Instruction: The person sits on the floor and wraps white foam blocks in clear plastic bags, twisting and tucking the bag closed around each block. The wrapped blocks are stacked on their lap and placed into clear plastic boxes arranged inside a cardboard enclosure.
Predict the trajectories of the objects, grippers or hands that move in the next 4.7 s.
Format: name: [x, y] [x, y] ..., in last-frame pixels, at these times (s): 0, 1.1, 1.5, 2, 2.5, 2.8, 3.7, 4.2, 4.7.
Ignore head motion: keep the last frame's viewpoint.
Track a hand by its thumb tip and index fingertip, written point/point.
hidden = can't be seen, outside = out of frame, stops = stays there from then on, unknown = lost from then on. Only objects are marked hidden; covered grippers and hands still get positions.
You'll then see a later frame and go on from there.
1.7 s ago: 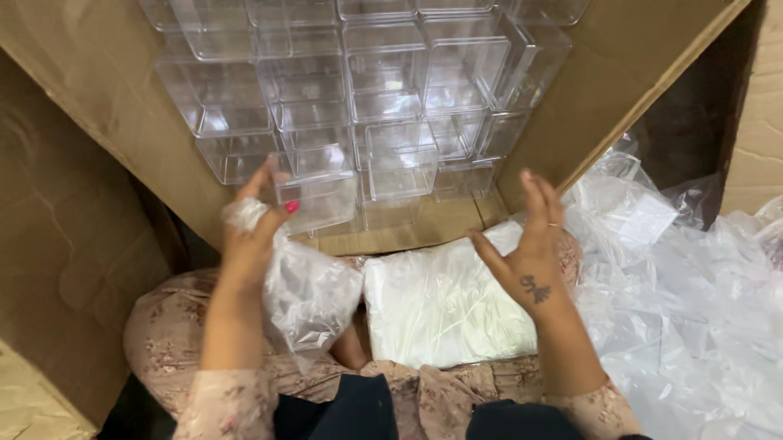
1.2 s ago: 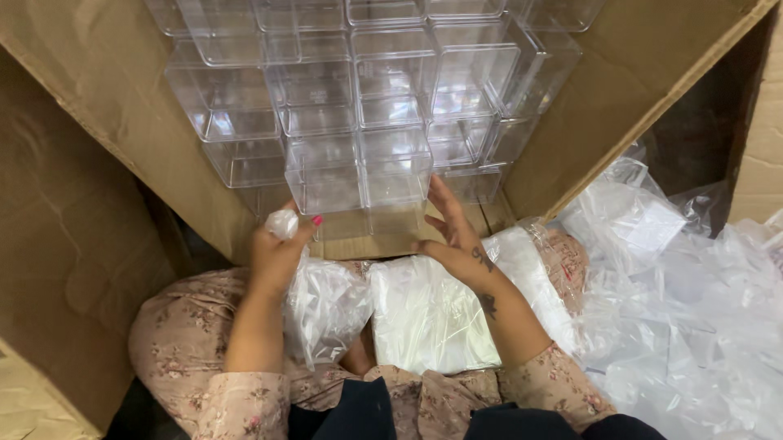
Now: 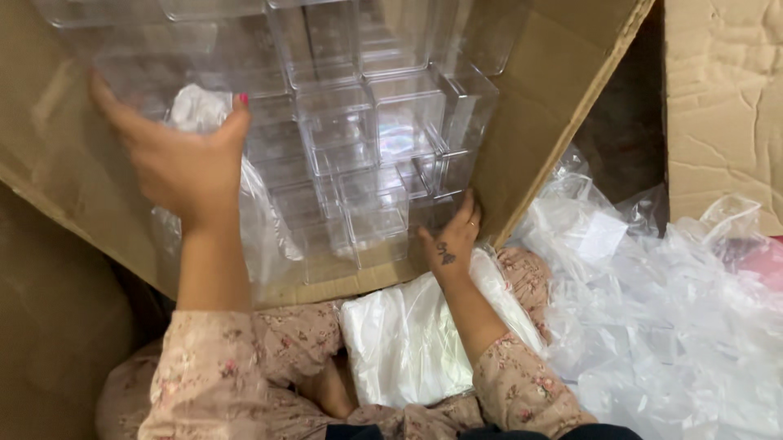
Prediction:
bunch of thin clear plastic bags: [239, 202] [311, 326] [396, 365] [368, 342] [384, 343] [384, 341] [393, 346] stops
left hand: [243, 112]/[95, 82] [313, 330]/[317, 289] [360, 329]/[369, 334] [349, 297]/[353, 265] [370, 298]/[365, 275] [357, 292]/[350, 284] [341, 286]/[362, 289] [375, 304]/[359, 299] [339, 288]/[354, 296]
right hand: [419, 231]/[472, 193] [381, 287]/[389, 236] [384, 318]/[356, 303] [377, 374]/[392, 359] [388, 314]/[395, 310] [393, 306]/[400, 304] [406, 283]/[409, 303] [415, 292]/[409, 280] [437, 263]/[437, 285]

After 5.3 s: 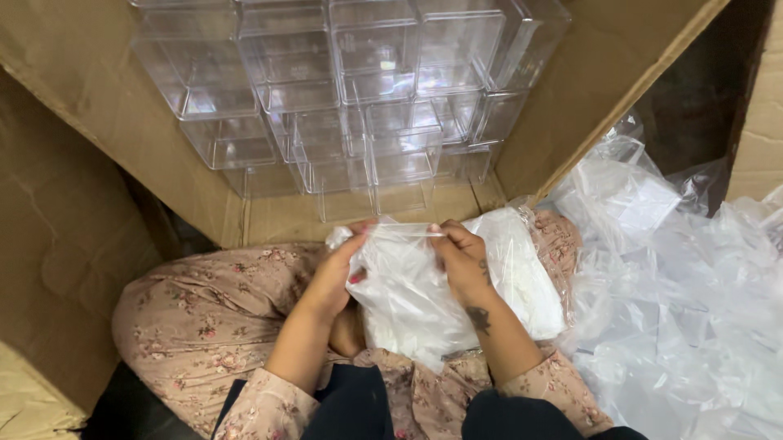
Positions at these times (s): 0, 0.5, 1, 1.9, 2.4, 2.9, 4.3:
bunch of thin clear plastic bags: [394, 293] [370, 302] [394, 289] [354, 278] [402, 286] [401, 290] [412, 310]
clear plastic box: [403, 147] [403, 147] [403, 147] [403, 147] [403, 147] [403, 147] [431, 231]
single clear plastic bag: [407, 287] [394, 314] [718, 242] hidden hidden hidden hidden
left hand: [361, 234]/[372, 225] [365, 229]/[367, 228] [356, 250]/[352, 215] [351, 210]/[341, 196] [386, 225]/[377, 209] [402, 230]/[399, 223] [395, 207]/[406, 213]
right hand: [430, 231]/[428, 235] [422, 248]/[413, 260] outside [352, 344]/[349, 336] [440, 228]/[450, 198] [478, 205]/[453, 175] [468, 217]/[455, 222]

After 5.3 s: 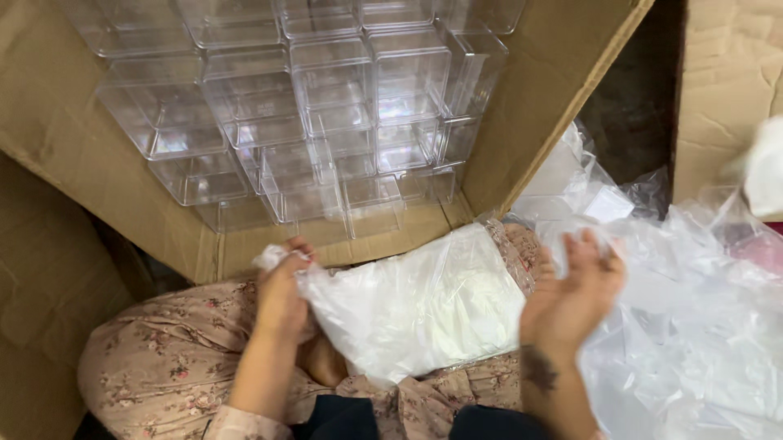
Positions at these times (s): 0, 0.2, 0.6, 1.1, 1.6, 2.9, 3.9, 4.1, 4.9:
bunch of thin clear plastic bags: [349, 315] [333, 323] [339, 325] [346, 313] [374, 310] [365, 301] [363, 324] [362, 323] [355, 310]
clear plastic box: [302, 182] [302, 182] [319, 180] [387, 169] [387, 169] [387, 169] [389, 280] [412, 302] hidden
single clear plastic bag: hidden hidden hidden hidden hidden [405, 267] [387, 311] [405, 321] hidden
left hand: [304, 259]/[298, 238] [296, 252]/[279, 223] [311, 248]/[291, 210] [341, 245]/[345, 207] [380, 247]/[379, 224] [365, 232]/[345, 222] [377, 251]/[379, 235] [391, 242]/[389, 237] [356, 252]/[354, 237]
right hand: [581, 253]/[600, 242] [432, 236]/[454, 200] [430, 222]/[446, 198] [447, 226]/[444, 202] [415, 239]/[413, 216] [462, 201]/[465, 205] [428, 254]/[411, 242] [479, 262]/[465, 282] [394, 217]/[399, 172]

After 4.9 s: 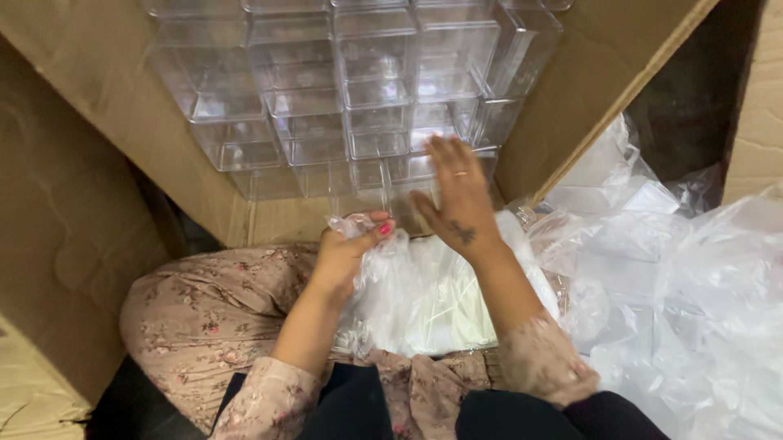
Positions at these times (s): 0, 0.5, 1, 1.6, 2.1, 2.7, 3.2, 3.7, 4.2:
bunch of thin clear plastic bags: [377, 287] [341, 282] [373, 291] [375, 289] [366, 306] [378, 295] [338, 279] [381, 270] [372, 266]
clear plastic box: [414, 196] [393, 223] [386, 207] [389, 234] [391, 280] outside hidden hidden hidden
single clear plastic bag: hidden hidden hidden [389, 264] [387, 294] [777, 275] hidden hidden hidden
left hand: [382, 230]/[381, 216] [332, 228]/[327, 207] [367, 233]/[373, 233] [354, 212]/[353, 213] [368, 234]/[372, 233] [377, 242]/[389, 212] [371, 223]/[429, 213] [404, 236]/[420, 228] [384, 233]/[378, 218]
right hand: [423, 198]/[433, 153] [411, 249]/[402, 205] [404, 240]/[398, 240] [416, 208]/[419, 208] [400, 250]/[398, 258] outside [397, 221]/[418, 167] [435, 201]/[447, 170] [395, 256]/[400, 215]

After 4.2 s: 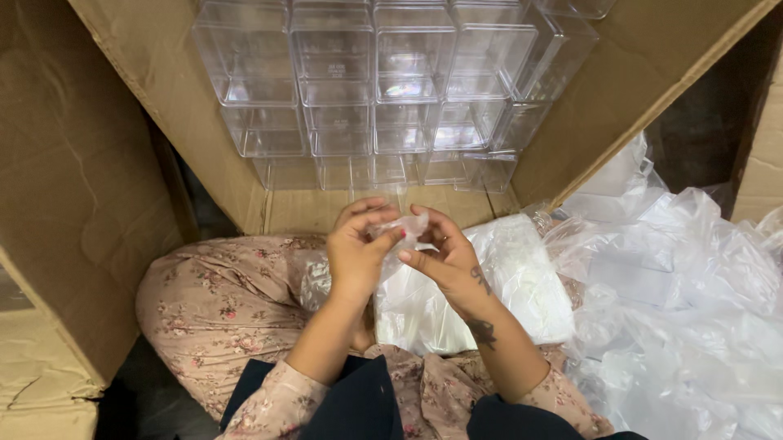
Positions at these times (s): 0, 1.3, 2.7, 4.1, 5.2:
bunch of thin clear plastic bags: [385, 263] [381, 288] [408, 287] hidden hidden
flat pack of white plastic bags: [475, 287] [475, 287] [475, 287] [405, 239] [392, 241]
clear plastic box: [378, 183] [378, 183] [407, 253] hidden hidden
left hand: [398, 231]/[393, 215] [373, 218]/[376, 225] [382, 213]/[390, 215] [373, 212]/[369, 199] [382, 248]/[382, 222]
right hand: [409, 253]/[415, 214] [391, 243]/[384, 233] [433, 231]/[420, 234] outside [587, 241]/[615, 236]

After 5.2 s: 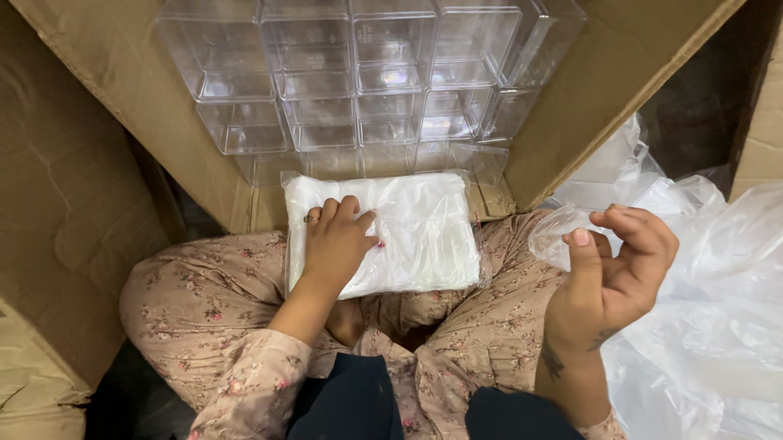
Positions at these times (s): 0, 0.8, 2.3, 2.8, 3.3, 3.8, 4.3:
flat pack of white plastic bags: [383, 235] [382, 232] [373, 259] stops
folded bundle of white plastic bags: hidden hidden [357, 215] [467, 207] [490, 243] [466, 236] [435, 242]
thin pale rubber band: hidden hidden hidden [230, 224] [449, 232] [413, 236] [389, 226]
left hand: [374, 242]/[373, 215] [368, 208]/[366, 206] [279, 193]/[325, 175] [283, 193]/[283, 180] [496, 282]/[508, 203] [453, 214]/[470, 206] [439, 212]/[439, 196]
right hand: [578, 231]/[606, 225] [569, 236]/[592, 226] [480, 214]/[476, 207] [569, 197]/[567, 187] [511, 265]/[502, 256] [471, 278]/[472, 209] [424, 319]/[405, 312]

